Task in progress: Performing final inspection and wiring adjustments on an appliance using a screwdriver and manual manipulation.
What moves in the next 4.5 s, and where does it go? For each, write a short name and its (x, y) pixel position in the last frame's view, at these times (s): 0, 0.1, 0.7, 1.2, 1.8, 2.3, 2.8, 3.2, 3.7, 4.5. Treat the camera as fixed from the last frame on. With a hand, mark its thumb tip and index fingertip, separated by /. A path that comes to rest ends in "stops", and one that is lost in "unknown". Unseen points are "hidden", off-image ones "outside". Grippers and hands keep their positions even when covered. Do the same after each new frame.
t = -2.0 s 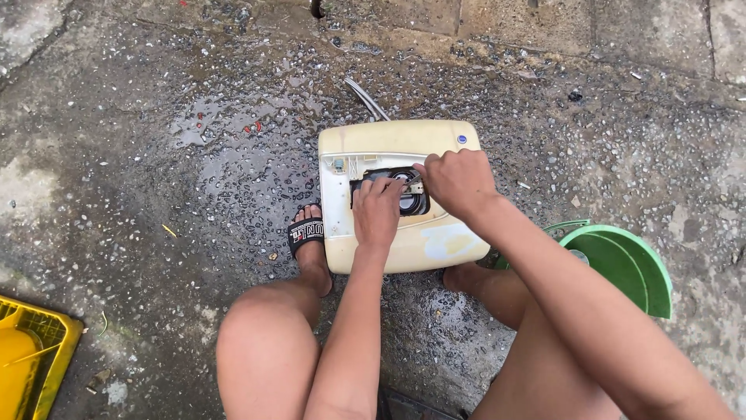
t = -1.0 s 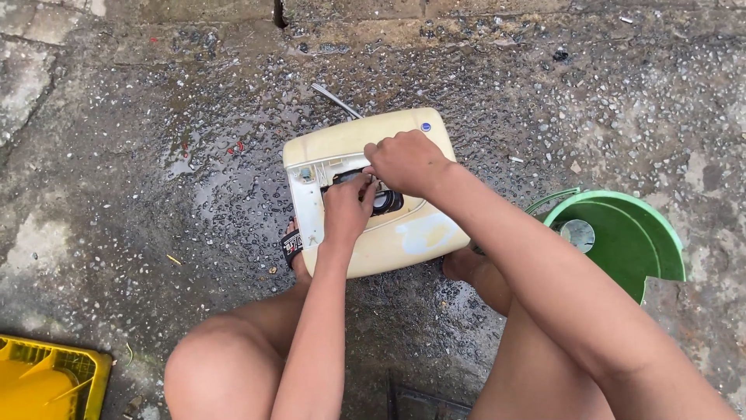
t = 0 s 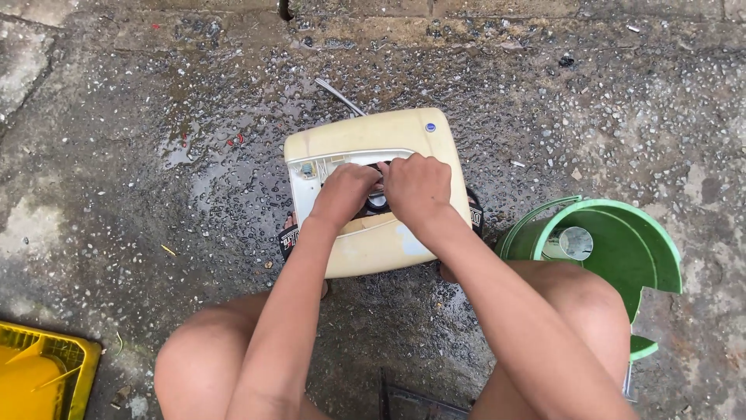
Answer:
left hand: (371, 182)/(374, 186) (378, 181)/(382, 185) (381, 183)/(378, 181) (381, 183)/(377, 185) (387, 183)/(387, 178) (384, 180)/(381, 188) (382, 184)/(379, 186) (379, 187)/(378, 190) (383, 189)/(384, 187) (385, 182)/(387, 185)
right hand: (386, 166)/(407, 181) (388, 175)/(403, 187) (382, 159)/(394, 151) (385, 164)/(397, 151) (394, 162)/(414, 160) (400, 174)/(413, 180) (389, 162)/(399, 156) (388, 165)/(398, 161) (393, 171)/(412, 174) (406, 170)/(412, 175)

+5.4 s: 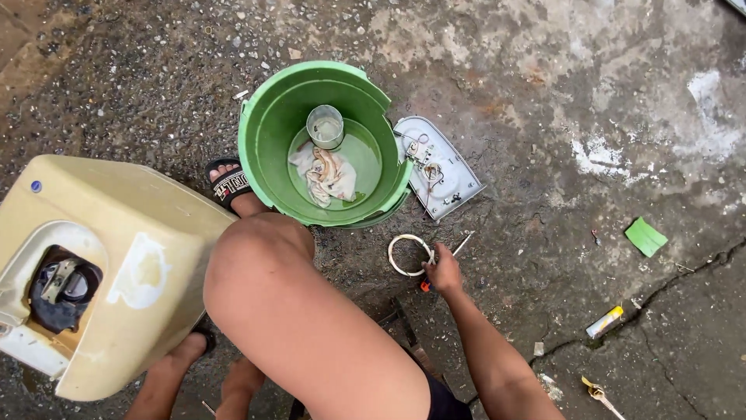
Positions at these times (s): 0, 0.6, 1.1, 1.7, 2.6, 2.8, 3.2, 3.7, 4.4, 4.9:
white power cable with colored wires: (409, 254) (411, 200) outside outside outside outside outside outside outside outside
small silver wrench: (209, 409) (289, 329) stops
left hand: (199, 383)/(205, 384) (146, 343)/(146, 313) outside outside outside outside outside outside outside outside
right hand: (427, 267)/(438, 243) (461, 213)/(447, 197) outside outside outside outside outside outside outside outside

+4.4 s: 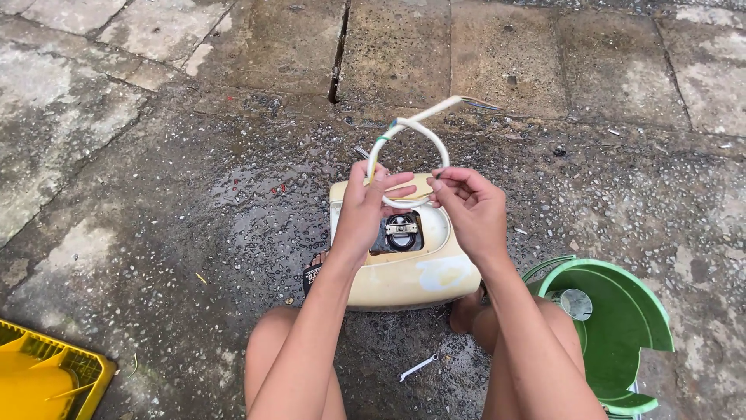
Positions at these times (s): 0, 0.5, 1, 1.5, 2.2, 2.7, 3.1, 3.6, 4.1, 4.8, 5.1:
white power cable with colored wires: (409, 161) (415, 163) (373, 143) (422, 166) (398, 180) (410, 165) (459, 219) (374, 173) (379, 205) (360, 301) (369, 331)
left hand: (378, 170)/(384, 174) (372, 165)/(386, 172) (363, 161)/(373, 162) (391, 186)/(388, 180) (397, 211)/(401, 212) (372, 175)/(382, 182) (411, 219)/(423, 227) (323, 187)/(334, 184) (316, 191)/(323, 187) (354, 219)/(366, 189) (385, 282)/(395, 271)
right hand: (434, 186)/(436, 173) (434, 180)/(430, 174) (474, 180)/(464, 171) (420, 196)/(421, 185) (410, 199)/(403, 185) (408, 209)/(395, 197) (422, 155)/(436, 112) (443, 211)/(441, 193) (478, 169)/(467, 172) (427, 368)/(433, 377) (387, 251)/(378, 243)

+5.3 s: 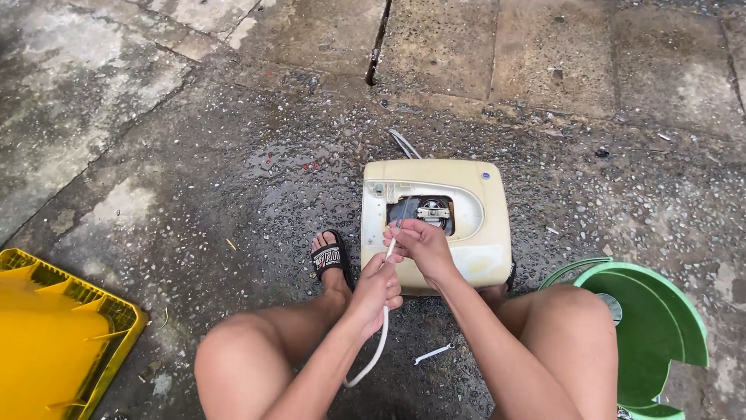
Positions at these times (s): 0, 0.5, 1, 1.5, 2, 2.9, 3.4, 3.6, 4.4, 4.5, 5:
cream water heater: (436, 226) (436, 226) (436, 226) (431, 224) (426, 228) (435, 256) (436, 256) (435, 256) (438, 259) (438, 258) (432, 261)
white power cable with colored wires: (385, 315) (381, 288) (379, 274) (377, 255) (370, 222) (379, 301) (382, 299) (378, 293) (379, 294) (379, 285) (374, 264)
left hand: (392, 261)/(402, 258) (369, 241)/(379, 237) (367, 225)/(378, 222) (376, 198)/(373, 210) (371, 236)/(368, 231) (367, 242)/(376, 247) (375, 232)/(375, 240) (386, 243)/(375, 246) (375, 239)/(372, 250) (379, 233)/(372, 242) (378, 282)/(393, 286)
right hand: (393, 232)/(392, 225) (371, 221)/(369, 222) (377, 211)/(377, 207) (417, 207)/(427, 158) (403, 196)/(420, 162) (416, 230)/(437, 189) (420, 237)/(440, 195) (420, 240)/(439, 197) (418, 241)/(441, 197) stops

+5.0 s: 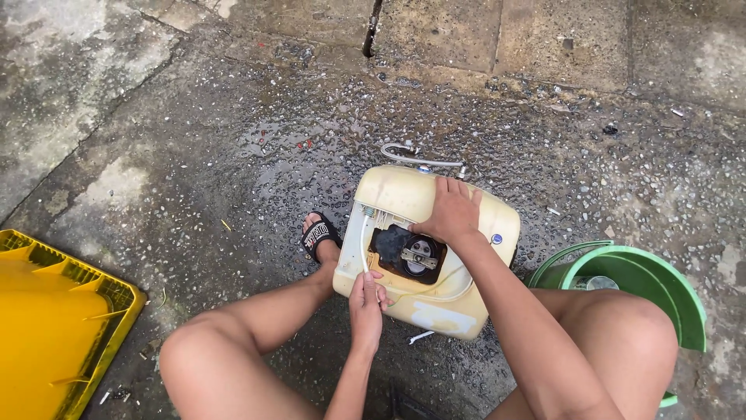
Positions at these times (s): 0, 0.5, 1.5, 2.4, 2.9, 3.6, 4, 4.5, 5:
cream water heater: (427, 251) (429, 252) (432, 246) (432, 244) (431, 243) (415, 215) stops
white power cable with colored wires: (364, 257) (365, 241) (367, 239) (358, 250) (355, 248) (347, 207) (346, 205) (356, 198) (349, 199)
left hand: (368, 276)/(384, 279) (367, 224)/(370, 235) (363, 226)/(373, 226) (361, 217)/(362, 225) (364, 221)/(365, 230) (349, 200)/(349, 215) (348, 197)/(347, 210) (357, 198)/(353, 209) (355, 195)/(350, 203)
right hand: (411, 230)/(441, 181) (413, 231)/(437, 186) (411, 225)/(436, 180) (410, 222)/(435, 178) (411, 217)/(434, 175) (394, 184)/(402, 147) (389, 180)/(402, 149) (398, 182)/(415, 151) (399, 182)/(411, 147)

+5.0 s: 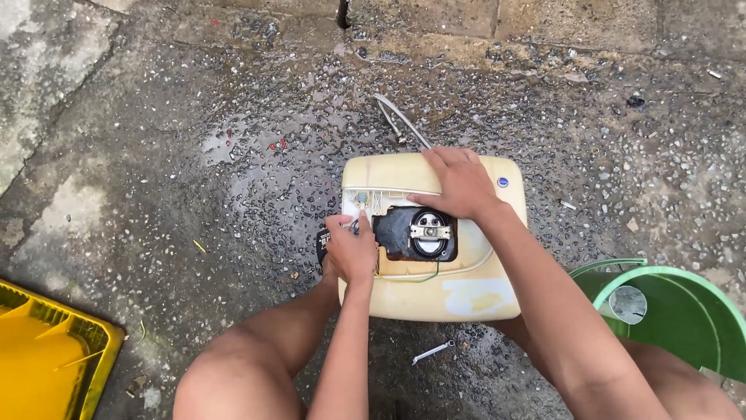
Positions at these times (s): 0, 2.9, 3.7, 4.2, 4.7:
cream water heater: (434, 237) (443, 249) stops
white power cable with colored wires: (356, 225) (371, 263) stops
orange and blue screwdriver: hidden outside (484, 257) (437, 186) (416, 192)
small dark screw: hidden outside (399, 240) hidden hidden
left hand: (361, 215)/(356, 224) (481, 313)/(448, 270) (394, 244)/(394, 227) (376, 218)/(376, 211) (371, 219)/(369, 212)
right hand: (412, 199)/(425, 152) outside (452, 298)/(474, 259) (462, 212)/(458, 185) (421, 222)/(427, 214)

